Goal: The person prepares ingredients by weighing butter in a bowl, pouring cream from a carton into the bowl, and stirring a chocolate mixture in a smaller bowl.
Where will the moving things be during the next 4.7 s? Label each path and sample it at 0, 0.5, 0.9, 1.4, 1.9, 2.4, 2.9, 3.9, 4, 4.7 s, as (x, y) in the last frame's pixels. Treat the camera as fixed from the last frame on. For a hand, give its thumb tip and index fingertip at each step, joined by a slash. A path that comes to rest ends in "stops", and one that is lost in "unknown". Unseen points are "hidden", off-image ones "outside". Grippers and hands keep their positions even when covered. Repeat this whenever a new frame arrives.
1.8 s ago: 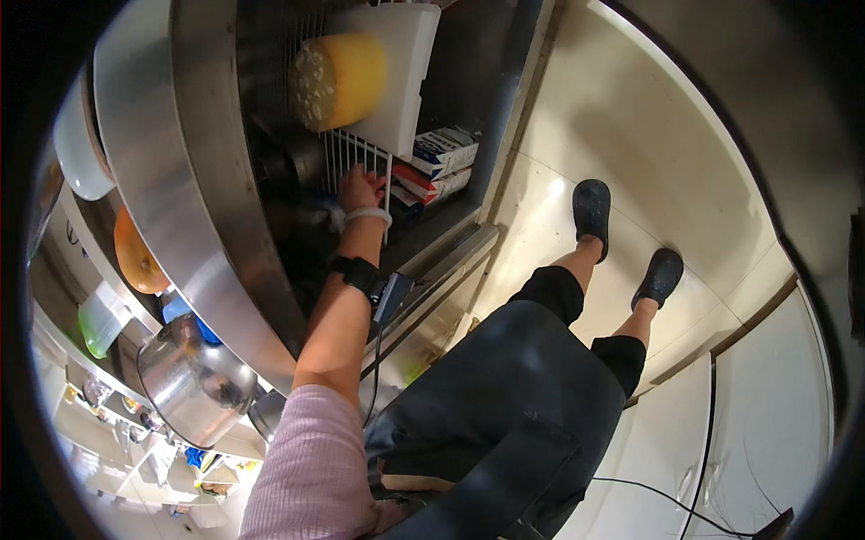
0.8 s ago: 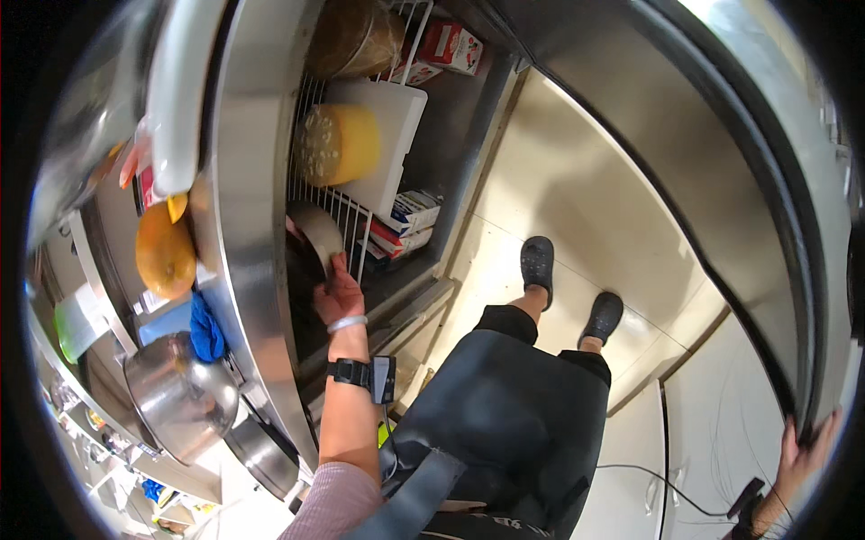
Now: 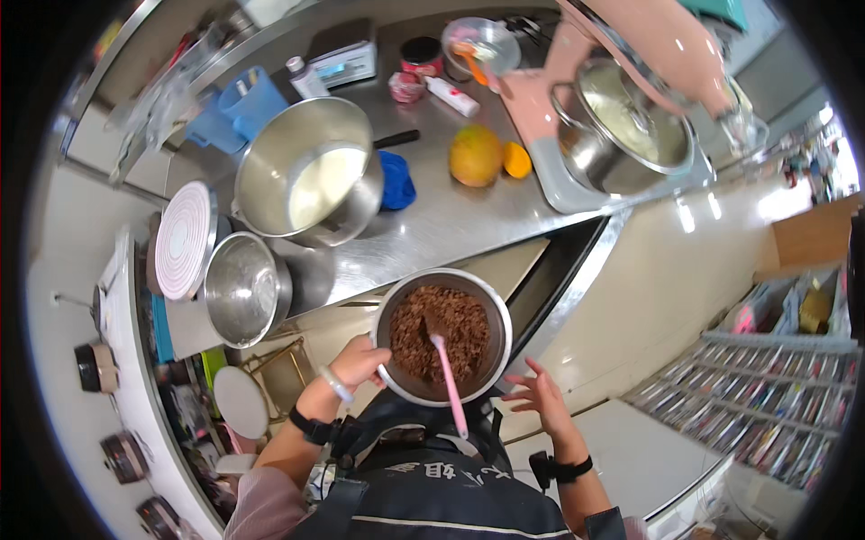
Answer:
small steel bowl of chocolate mixture: (441, 336) (447, 254) (401, 218) (406, 190) (406, 190) (406, 190) (406, 190) (406, 190) (406, 190) (405, 199)
pink spatula: (447, 371) (447, 371) (447, 371) (447, 371) (447, 371) (447, 371) (447, 371) (422, 243) (421, 243) (467, 207)
large steel mixing bowl of cream: (308, 173) (316, 170) (284, 166) (265, 162) stops
clear plastic jar with pink label: (422, 62) (422, 62) (422, 62) (426, 66) (378, 66) (342, 247) (323, 255) (344, 238) (343, 239) (336, 234)
black jar lid: (420, 49) (420, 49) (420, 49) (421, 50) (403, 41) (375, 256) (372, 274) (463, 187) stops
left hand: (390, 355)/(400, 357) (313, 222)/(336, 224) (278, 224)/(294, 220) (275, 221)/(292, 227) (333, 187)/(326, 168) (328, 217)/(367, 219) (312, 237)/(364, 224) (320, 256)/(355, 259) (320, 256)/(354, 258) (401, 245)/(399, 236)
right hand: (532, 375)/(524, 367) (503, 284)/(505, 266) (454, 233)/(477, 245) (408, 68)/(429, 34) (382, 70)/(408, 27) (399, 285)/(343, 238) (379, 320)/(361, 231) (417, 243)/(398, 237) (417, 245)/(399, 241) (452, 207)/(440, 199)

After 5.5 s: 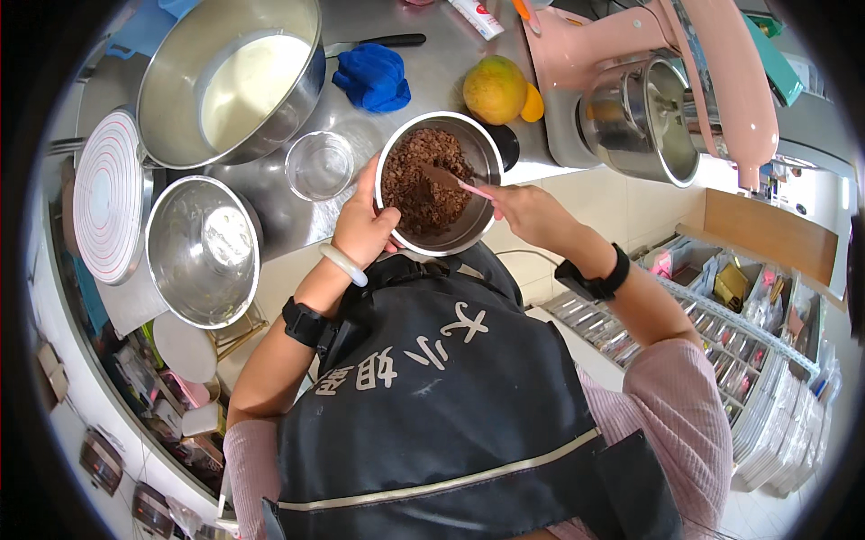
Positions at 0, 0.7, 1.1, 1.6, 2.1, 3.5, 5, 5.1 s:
small steel bowl of chocolate mixture: (438, 184) (444, 185) (450, 190) (446, 188) (445, 183) (429, 175) (420, 165) (421, 166)
pink spatula: (468, 188) (467, 181) (473, 141) (461, 134) (462, 138) (452, 189) stops
left hand: (391, 212)/(377, 153) (391, 208)/(385, 151) (394, 200)/(393, 148) (384, 193)/(378, 145) (390, 191)/(381, 149) (372, 192)/(363, 155) (354, 172)/(349, 157) (351, 172)/(347, 157)
right hand: (503, 207)/(479, 182) (507, 201)/(473, 179) (515, 153)/(489, 135) (490, 140)/(482, 133) (491, 151)/(479, 146) (467, 167)/(450, 142) outside outside

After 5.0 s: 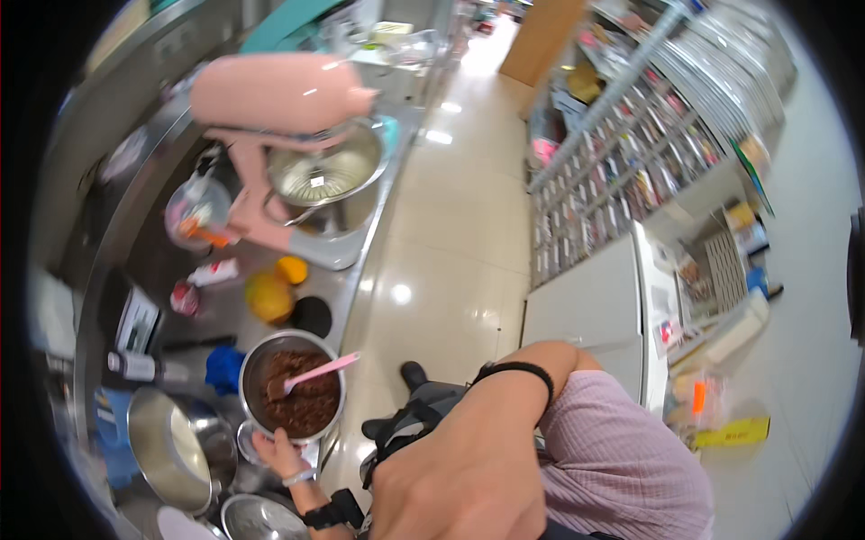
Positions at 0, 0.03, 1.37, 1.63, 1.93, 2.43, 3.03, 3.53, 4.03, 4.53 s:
small steel bowl of chocolate mixture: (292, 386) (293, 385) (481, 299) (416, 336) (344, 384) (318, 388) (320, 385) (316, 384) stops
knife with gold handle: hidden hidden hidden hidden (473, 315) (308, 341) (282, 344) (295, 344) (286, 342) (281, 347)
left hand: (281, 425)/(271, 422) (280, 427)/(270, 423) (452, 337)/(448, 339) (392, 381)/(388, 384) (332, 430)/(328, 433) (312, 426)/(309, 426) (313, 427)/(303, 422) (308, 425)/(299, 423) stops

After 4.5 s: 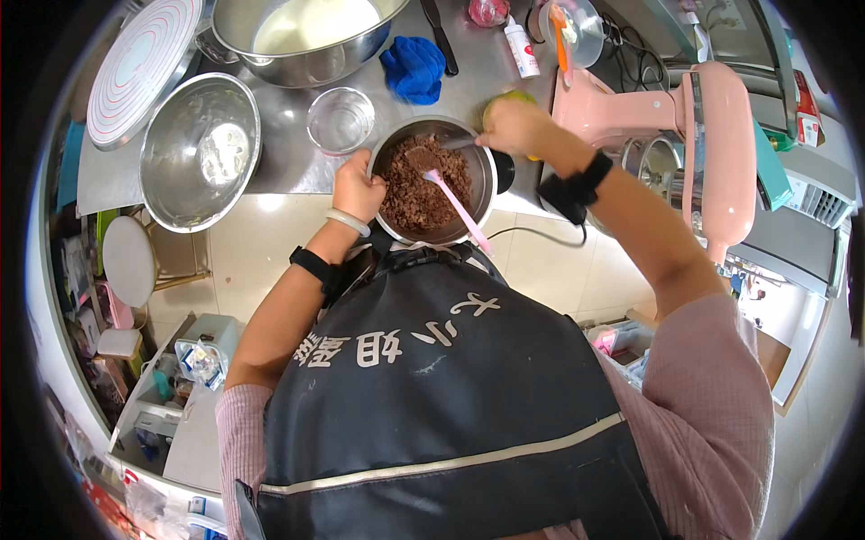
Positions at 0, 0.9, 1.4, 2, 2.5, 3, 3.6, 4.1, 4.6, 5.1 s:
small steel bowl of chocolate mixture: (432, 181) (433, 178) (434, 175) (438, 175) (426, 170) (432, 165) (437, 163) (443, 168) stops
knife with gold handle: (472, 140) (489, 164) (487, 188) (439, 109) (432, 163) (448, 223) (456, 209) (517, 180) (502, 175) (515, 193)
left hand: (375, 175)/(376, 164) (377, 173)/(379, 163) (375, 171)/(379, 157) (378, 174)/(381, 161) (377, 173)/(375, 166) (382, 182)/(373, 144) (395, 173)/(383, 166) (393, 178)/(384, 154) (398, 187)/(387, 165) (394, 188)/(382, 176)
right hand: (483, 146)/(503, 144) (493, 159)/(516, 169) (490, 194)/(505, 197) (451, 114)/(453, 104) (458, 186)/(452, 176) (468, 244)/(459, 230) (473, 222)/(470, 208) (535, 186)/(540, 188) (506, 189)/(510, 192) (527, 210)/(527, 206)

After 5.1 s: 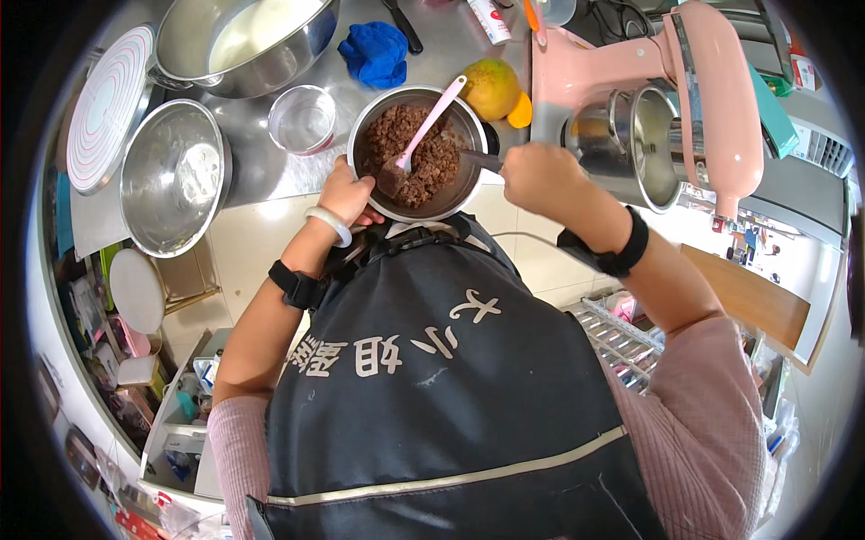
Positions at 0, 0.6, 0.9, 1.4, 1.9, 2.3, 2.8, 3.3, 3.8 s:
knife with gold handle: (496, 165) (475, 174) (462, 185) (495, 156) (478, 150) (476, 182) (467, 133) (473, 111) (466, 119)
right hand: (511, 181)/(511, 176) (479, 185)/(481, 190) (472, 194)/(479, 197) (510, 169)/(520, 170) (491, 162)/(499, 161) (486, 192)/(489, 182) (482, 148)/(477, 133) (483, 123)/(477, 107) (479, 133)/(466, 118)

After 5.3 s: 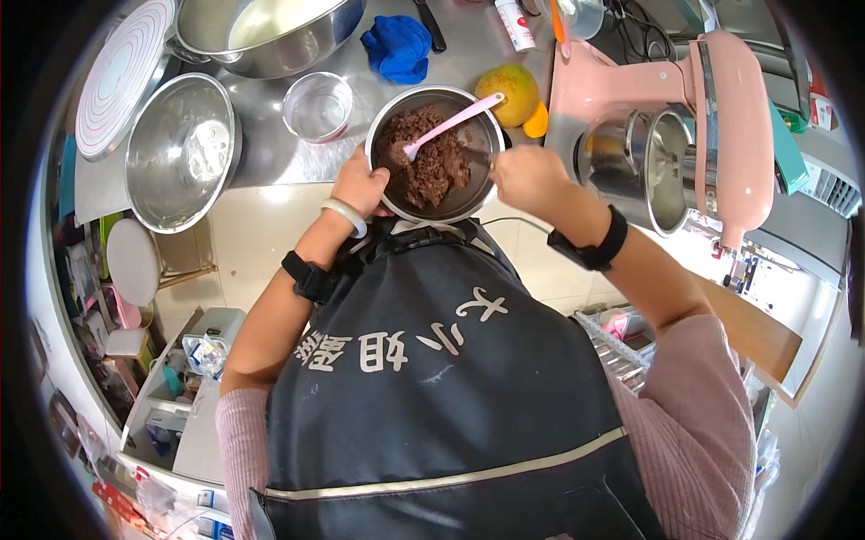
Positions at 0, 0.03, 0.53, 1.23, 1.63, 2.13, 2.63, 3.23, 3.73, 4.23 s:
small steel bowl of chocolate mixture: (435, 155) (435, 155) (436, 152) (436, 154) (435, 151) (433, 152) (431, 151) (435, 149) (433, 148) (438, 128)
knife with gold handle: (487, 167) (484, 175) (461, 160) (457, 178) (457, 165) (464, 175) (465, 184) (457, 191) (461, 204) (498, 179)
left hand: (382, 170)/(376, 148) (382, 170)/(376, 148) (387, 167)/(381, 149) (386, 169)/(383, 152) (384, 169)/(379, 157) (381, 168)/(376, 150) (380, 168)/(377, 150) (385, 168)/(382, 148) (383, 166)/(381, 145) (394, 150)/(383, 134)
right hand: (503, 180)/(504, 179) (504, 186)/(503, 187) (477, 180)/(475, 172) (485, 193)/(467, 179) (467, 186)/(462, 163) (493, 198)/(474, 181) (476, 195)/(467, 177) (466, 200)/(459, 185) (476, 212)/(466, 197) (514, 188)/(512, 197)

